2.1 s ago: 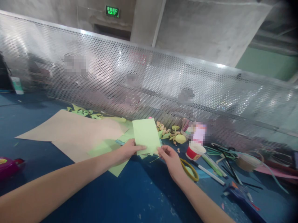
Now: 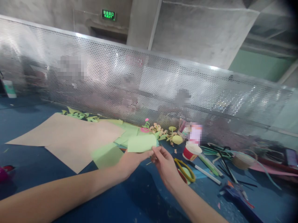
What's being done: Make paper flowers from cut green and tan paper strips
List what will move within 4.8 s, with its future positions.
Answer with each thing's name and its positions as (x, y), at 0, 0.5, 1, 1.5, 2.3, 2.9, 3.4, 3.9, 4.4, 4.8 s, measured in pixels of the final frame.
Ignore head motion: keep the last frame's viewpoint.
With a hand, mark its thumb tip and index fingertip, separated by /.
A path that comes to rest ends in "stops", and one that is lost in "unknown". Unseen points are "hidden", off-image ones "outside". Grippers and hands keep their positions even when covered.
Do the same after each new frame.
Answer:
light green paper sheet: (142, 143) (142, 141) (143, 143) (142, 139) (144, 139) (144, 140) (147, 139) (147, 138) (146, 139) (150, 136)
left hand: (152, 151)/(151, 144) (152, 149)/(153, 144) (154, 151)/(154, 147) (149, 147)/(149, 149) (151, 148)/(154, 149) (150, 148)/(150, 155) (151, 148)/(152, 149) (151, 148)/(150, 149) (151, 146)/(150, 151) (150, 145)/(149, 148)
right hand: (154, 147)/(155, 155) (154, 148)/(154, 152) (155, 147)/(158, 156) (154, 148)/(153, 149) (155, 148)/(155, 151) (156, 146)/(156, 155) (157, 145)/(159, 154) (156, 146)/(158, 153) (158, 145)/(159, 155) (160, 144)/(160, 151)

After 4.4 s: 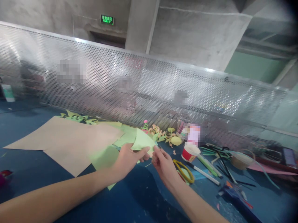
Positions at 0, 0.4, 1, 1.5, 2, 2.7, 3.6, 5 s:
light green paper sheet: (144, 141) (148, 137) (149, 136) (152, 135) (152, 135) (150, 138) (147, 141) (143, 144)
left hand: (149, 147)/(148, 152) (148, 147)/(147, 150) (146, 146)/(146, 148) (147, 144)/(146, 147) (146, 143)/(145, 143) (152, 155)/(152, 156) (148, 158)/(149, 156) (144, 156)/(147, 155)
right hand: (156, 147)/(157, 156) (157, 146)/(157, 152) (157, 146)/(159, 153) (159, 145)/(160, 153) (156, 147)/(157, 151) (157, 147)/(156, 152) (150, 153)/(151, 158) (149, 157)/(149, 158)

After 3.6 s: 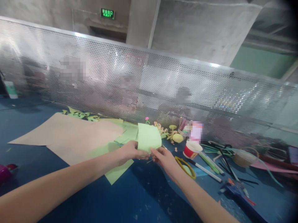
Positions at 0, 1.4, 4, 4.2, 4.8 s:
light green paper sheet: (149, 138) (145, 140) (139, 143) (139, 142) (140, 144)
left hand: (149, 154)/(150, 152) (145, 152)/(148, 151) (136, 142)/(136, 144) (137, 142)/(138, 144) (139, 144)/(143, 145)

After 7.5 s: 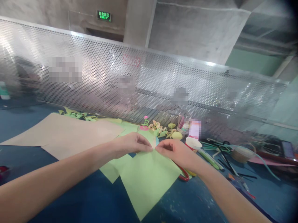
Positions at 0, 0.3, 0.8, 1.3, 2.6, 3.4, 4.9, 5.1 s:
light green paper sheet: (148, 180) (150, 185) (150, 185) (149, 185) (145, 179) (143, 178) (141, 183) (140, 179)
left hand: (154, 150)/(153, 152) (152, 157)/(152, 157) (152, 159)/(152, 157) (152, 159)/(150, 158) (150, 154)/(149, 154) (150, 155)/(147, 156) (150, 159)/(148, 159) (150, 158)/(149, 158)
right hand: (156, 150)/(157, 155) (155, 154)/(155, 157) (156, 155)/(155, 160) (154, 154)/(156, 161) (155, 147)/(154, 154) (153, 154)/(153, 156) stops

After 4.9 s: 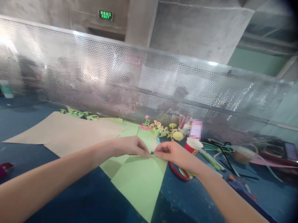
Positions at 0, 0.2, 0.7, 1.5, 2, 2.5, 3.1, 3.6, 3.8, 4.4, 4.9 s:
light green paper sheet: (142, 181) (142, 177) (142, 175) (140, 175) (140, 178) (139, 178) (139, 177) (138, 176) stops
left hand: (151, 158)/(149, 158) (151, 157)/(150, 157) (151, 156)/(149, 157) (150, 159)/(148, 158) (150, 162)/(147, 162) (148, 164)/(147, 161) (149, 163)/(148, 161) (149, 163)/(146, 162) (149, 162)/(146, 162) (148, 164)/(145, 164) (148, 165)/(147, 163)
right hand: (154, 155)/(154, 156) (154, 154)/(155, 155) (160, 144)/(156, 154) (155, 154)/(156, 158) (155, 158)/(154, 161) (152, 158)/(154, 165) (153, 158)/(153, 163) (153, 159)/(152, 162) (153, 160)/(151, 161) (152, 162)/(151, 162) (152, 160)/(152, 163)

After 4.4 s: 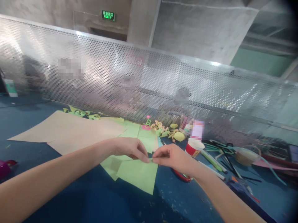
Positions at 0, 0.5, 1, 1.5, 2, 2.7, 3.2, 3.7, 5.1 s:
light green paper sheet: (139, 173) (140, 173) (141, 175) (140, 172) (139, 171) (141, 168) (141, 169) (141, 168) (144, 167)
left hand: (149, 163)/(146, 163) (150, 165)/(149, 162) (149, 167)/(148, 166) (147, 168)/(146, 166) (147, 169)/(145, 166) (146, 168)/(145, 165) (145, 168)/(142, 167) (144, 166)/(143, 165) (145, 170)/(145, 168)
right hand: (153, 161)/(152, 161) (153, 159)/(153, 163) (152, 160)/(152, 163) (152, 164)/(152, 163) (151, 164)/(151, 168) (155, 147)/(150, 158) (150, 166)/(150, 166) (147, 161)/(150, 171) (150, 163)/(150, 169)

